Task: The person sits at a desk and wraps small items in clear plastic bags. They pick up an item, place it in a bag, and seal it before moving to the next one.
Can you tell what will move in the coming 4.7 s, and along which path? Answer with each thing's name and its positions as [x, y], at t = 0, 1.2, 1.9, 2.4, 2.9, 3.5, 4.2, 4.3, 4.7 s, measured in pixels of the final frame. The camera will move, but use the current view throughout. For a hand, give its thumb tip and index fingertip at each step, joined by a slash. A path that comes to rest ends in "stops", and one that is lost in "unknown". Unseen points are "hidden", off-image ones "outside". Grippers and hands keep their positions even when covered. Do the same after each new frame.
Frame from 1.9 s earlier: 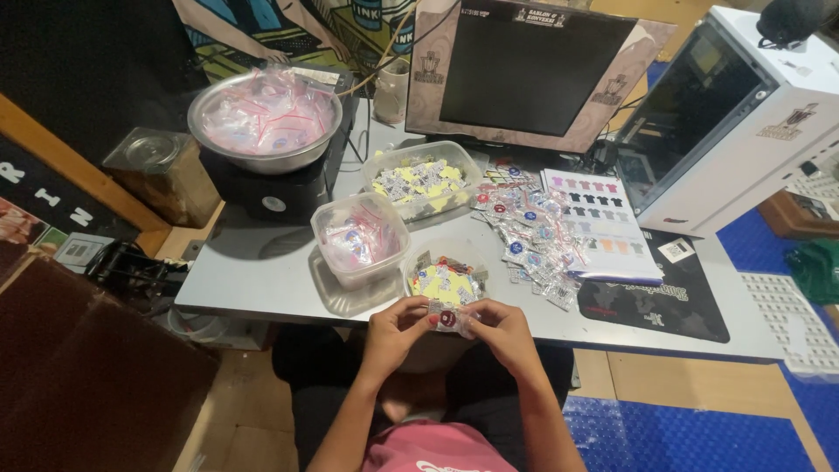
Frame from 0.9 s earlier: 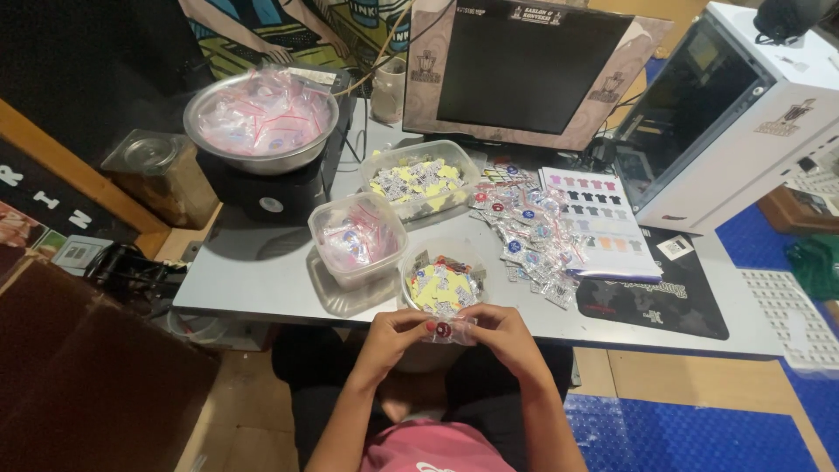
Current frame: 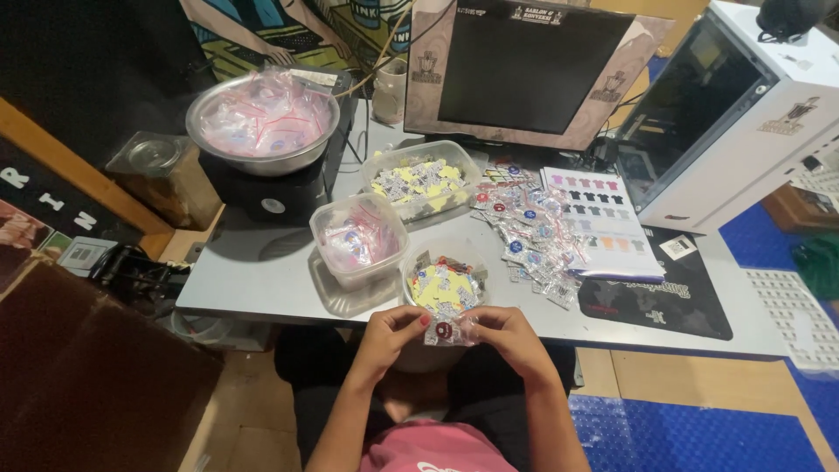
small clear zip bag with red round item: [444, 330] [441, 316] [405, 310] [409, 308] [438, 315] [440, 316] [439, 315] [439, 316] [443, 322]
small black-and-white sticker: hidden hidden hidden [452, 281] [459, 301] [458, 303] [449, 307] [449, 308] hidden
left hand: [432, 318]/[433, 313] [460, 344]/[445, 294] [381, 298]/[409, 289] [420, 316]/[418, 279] [463, 332]/[440, 290] [459, 333]/[442, 289] [450, 326]/[439, 297] [449, 325]/[439, 299] [450, 334]/[450, 306]
right hand: [461, 331]/[454, 319] [455, 313]/[453, 302] [439, 309]/[441, 290] [458, 282]/[456, 273] [463, 298]/[463, 301] [452, 308]/[463, 313] [454, 309]/[460, 308] [454, 309]/[459, 308] [448, 328]/[455, 322]

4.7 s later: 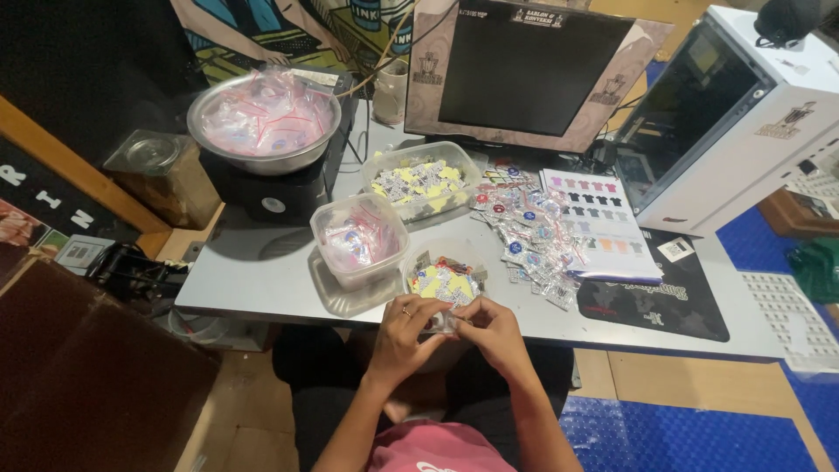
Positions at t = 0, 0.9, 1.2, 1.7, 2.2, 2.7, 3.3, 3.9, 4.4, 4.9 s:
small clear zip bag with red round item: [443, 321] [439, 315] [442, 319] [445, 321] [448, 322] [450, 327] [453, 335] [451, 328] [452, 318] [447, 325]
left hand: [450, 333]/[450, 305] [428, 311]/[417, 281] [432, 316]/[421, 287] [435, 322]/[416, 284] [434, 314]/[430, 308] [440, 321]/[435, 315] [441, 323]/[440, 320] [439, 316]/[438, 315] [419, 305]/[425, 286] [456, 334]/[453, 306]
right hand: [448, 327]/[455, 321] [456, 316]/[462, 308] [454, 318]/[463, 308] [460, 320]/[462, 311] [462, 322]/[462, 312] [461, 327]/[463, 317] [457, 331]/[457, 317] [461, 332]/[460, 316] [464, 323]/[464, 310] [451, 319]/[447, 305]

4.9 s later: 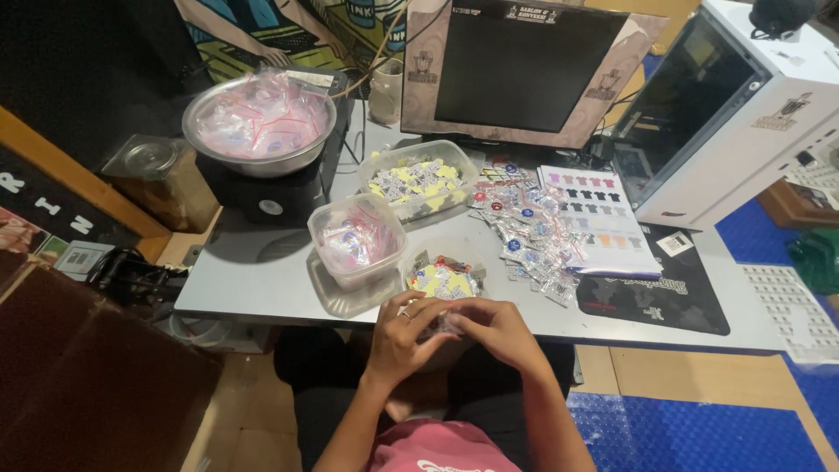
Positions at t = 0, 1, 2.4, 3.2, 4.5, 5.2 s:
small clear zip bag with red round item: [446, 324] [412, 316] [445, 315] stops
left hand: [454, 333]/[451, 305] [438, 323]/[418, 294] [464, 336]/[449, 297] [433, 314]/[427, 289] [445, 322]/[432, 291] [447, 324]/[432, 292]
right hand: [449, 318]/[445, 304] [448, 285]/[447, 278] [455, 315]/[460, 294] [458, 324]/[468, 294] stops

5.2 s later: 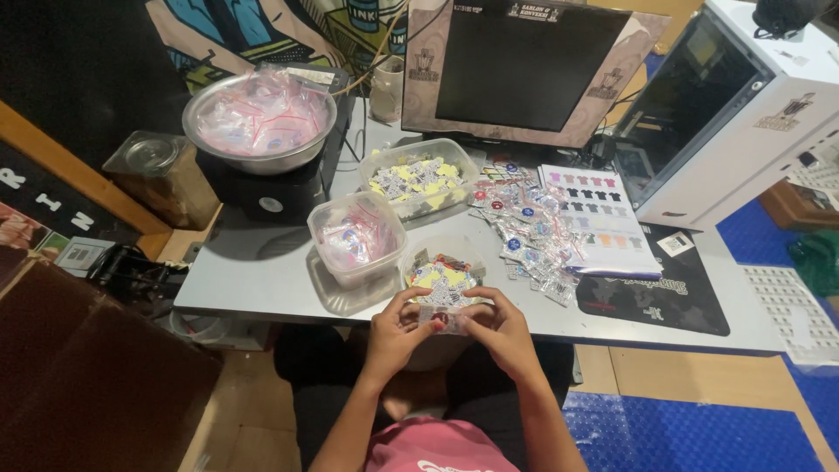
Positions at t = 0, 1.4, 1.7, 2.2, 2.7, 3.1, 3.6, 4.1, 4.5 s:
left hand: [447, 323]/[432, 291] [442, 326]/[435, 311] [437, 321]/[431, 312] [433, 319]/[434, 312] [438, 319]/[444, 303] [435, 317]/[433, 310] [450, 321]/[438, 303] [440, 312]/[437, 319] [452, 313]/[449, 314]
right hand: [459, 324]/[463, 295] [458, 327]/[461, 303] [457, 331]/[456, 305] [455, 333]/[456, 317] [462, 337]/[460, 323] [481, 304]/[481, 292] [465, 312]/[466, 306] [460, 318]/[460, 315] [473, 315]/[473, 315]

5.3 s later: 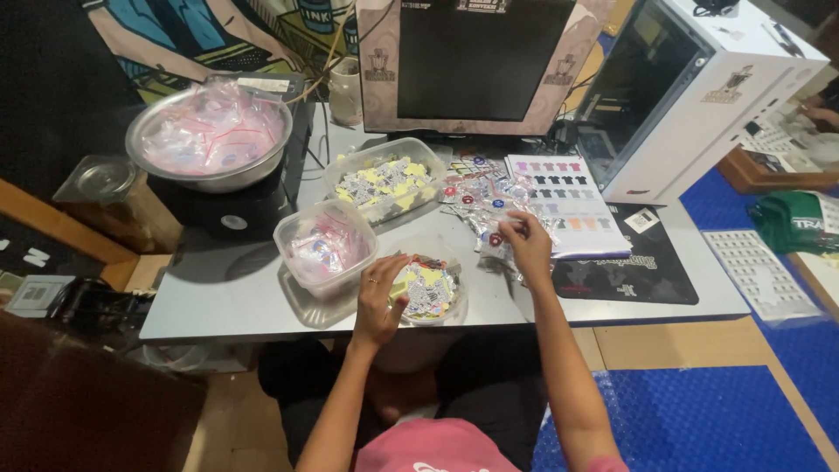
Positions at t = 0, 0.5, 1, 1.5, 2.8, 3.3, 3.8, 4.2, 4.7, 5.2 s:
small clear zip bag: hidden hidden hidden hidden [331, 268] [403, 268] [413, 258] [416, 254] [417, 261] [421, 261]
left hand: [408, 302]/[409, 259] [404, 294]/[407, 257] [405, 294]/[409, 258] [403, 295]/[408, 259] [349, 269]/[343, 270] [419, 272]/[410, 260] [423, 258]/[413, 238] [410, 252]/[401, 234] [426, 272]/[420, 252] [421, 263]/[419, 260]
right hand: [498, 225]/[508, 215] [458, 226]/[477, 209] [458, 225]/[477, 209] [459, 224]/[484, 215] [477, 224]/[469, 228] [453, 248]/[446, 253] [427, 273]/[424, 262] [434, 258]/[437, 253] [425, 256]/[424, 262] [426, 258]/[423, 266]

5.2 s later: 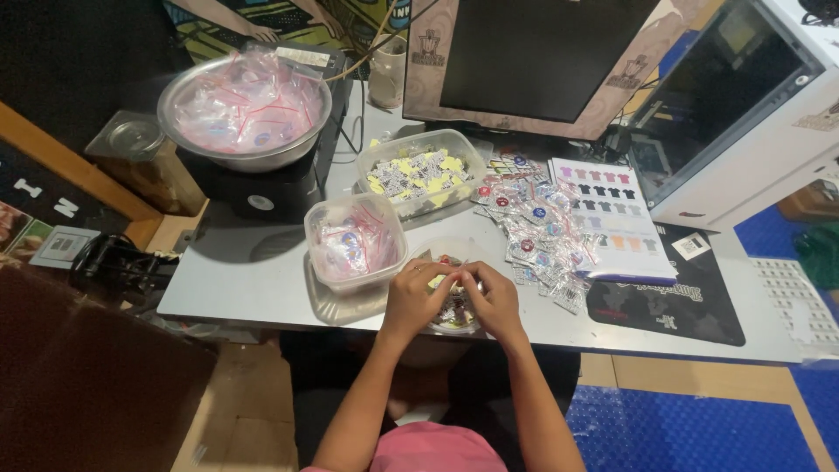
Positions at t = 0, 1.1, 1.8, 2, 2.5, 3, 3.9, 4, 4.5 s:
left hand: [456, 276]/[454, 273] [455, 283]/[449, 284] [460, 287]/[457, 283] [455, 285]/[462, 266] [470, 294]/[470, 265] [472, 299]/[471, 272] [469, 291]/[465, 260] [469, 292]/[465, 261] [454, 288]/[450, 260]
right hand: [462, 271]/[457, 279] [461, 276]/[462, 271] [464, 275]/[463, 266] [462, 272]/[461, 264] [462, 281]/[464, 273] [469, 287]/[464, 257] [465, 284]/[467, 279] [461, 287]/[464, 281] [465, 311]/[457, 290]

